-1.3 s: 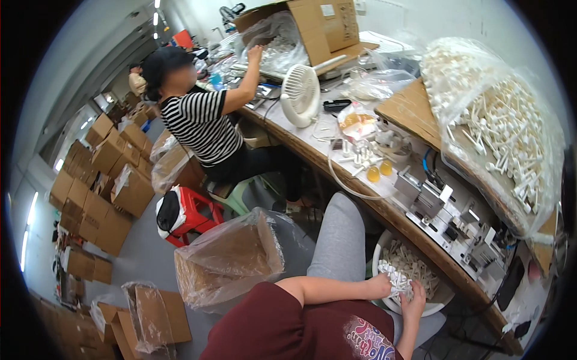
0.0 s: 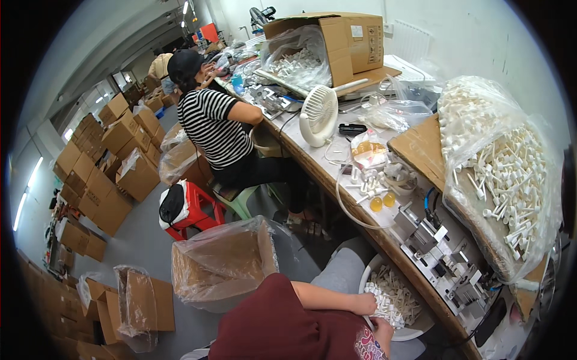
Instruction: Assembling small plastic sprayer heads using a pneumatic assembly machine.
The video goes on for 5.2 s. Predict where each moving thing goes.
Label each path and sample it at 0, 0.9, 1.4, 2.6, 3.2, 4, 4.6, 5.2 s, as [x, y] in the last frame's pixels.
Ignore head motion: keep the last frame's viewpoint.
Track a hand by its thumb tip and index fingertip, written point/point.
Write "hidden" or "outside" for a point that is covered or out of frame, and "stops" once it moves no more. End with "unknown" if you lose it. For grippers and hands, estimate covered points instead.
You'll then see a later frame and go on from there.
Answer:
white long-nozzle sprayer head: hidden hidden hidden hidden hidden hidden [498, 209] [511, 237]
left hand: [364, 313]/[362, 310] [365, 316]/[363, 313] [369, 318]/[372, 315] [422, 316]/[413, 320] [422, 289]/[415, 287] [421, 297]/[418, 294] [437, 254]/[443, 245] [439, 270]/[451, 256]
right hand: [365, 326]/[370, 320] [370, 325]/[372, 324] [377, 331]/[376, 327] [387, 317]/[389, 312] [459, 277]/[459, 273] [499, 233]/[500, 220] [498, 219]/[500, 211] [505, 240]/[512, 234]

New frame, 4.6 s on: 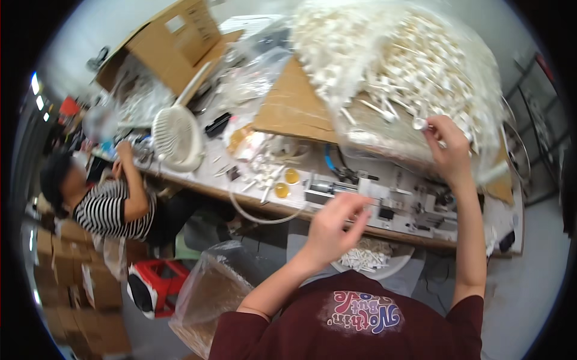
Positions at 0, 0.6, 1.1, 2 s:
white long-nozzle sprayer head: hidden [385, 205] [389, 208] [386, 219]
white long-nozzle sprayer head: [421, 124] [452, 143] [445, 140] [399, 218]
left hand: [372, 216]/[374, 204] [384, 226]/[389, 209] [381, 232]/[387, 221] [393, 191]/[395, 177]
right hand: [426, 135]/[425, 126] [447, 149]/[451, 139] [440, 144]/[445, 136] [399, 239]/[401, 227]

